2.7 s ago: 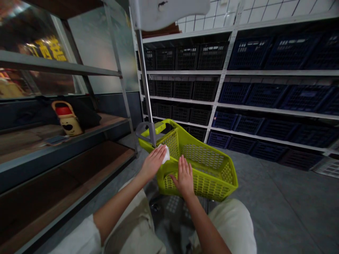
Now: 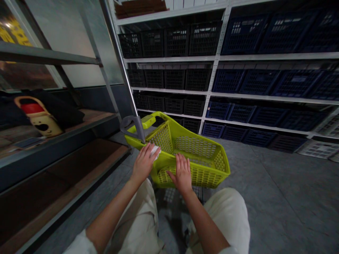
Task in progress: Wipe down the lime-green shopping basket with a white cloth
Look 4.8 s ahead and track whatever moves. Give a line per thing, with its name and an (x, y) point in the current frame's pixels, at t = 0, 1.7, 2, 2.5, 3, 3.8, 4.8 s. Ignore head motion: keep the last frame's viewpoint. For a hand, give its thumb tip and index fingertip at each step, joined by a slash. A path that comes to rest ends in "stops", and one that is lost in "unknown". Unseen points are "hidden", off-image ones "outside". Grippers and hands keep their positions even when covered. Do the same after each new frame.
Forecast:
white cloth: (155, 151) hidden (177, 171) (176, 172) (156, 152) (164, 158) (163, 157)

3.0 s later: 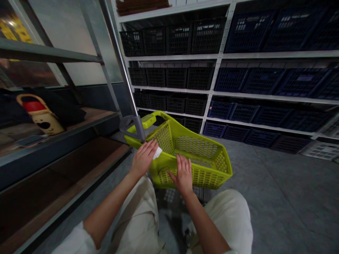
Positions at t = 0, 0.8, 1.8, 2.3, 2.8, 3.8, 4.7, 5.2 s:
white cloth: (157, 152) (165, 157) (164, 156) (167, 158) (151, 151) (155, 153) (176, 159) (161, 151)
left hand: (152, 152)/(159, 144) (159, 160)/(168, 153) (157, 159)/(165, 152) (162, 162)/(168, 153) (147, 156)/(155, 148) (150, 158)/(158, 149) (171, 164)/(178, 156) (156, 157)/(162, 147)

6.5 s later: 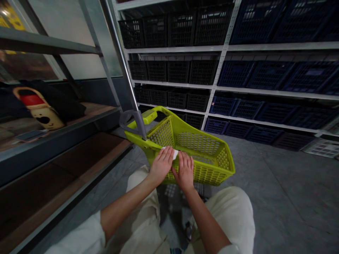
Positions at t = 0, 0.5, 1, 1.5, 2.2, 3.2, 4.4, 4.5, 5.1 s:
white cloth: (174, 154) (161, 149) (166, 152) (155, 150) (164, 152) (172, 156) (160, 149) (152, 145) (168, 152)
left hand: (170, 160)/(173, 150) (155, 153)/(161, 145) (162, 159)/(167, 149) (148, 153)/(156, 146) (169, 162)/(173, 153) (167, 163)/(173, 154) (153, 155)/(160, 146) (148, 152)/(154, 143) (171, 162)/(176, 153)

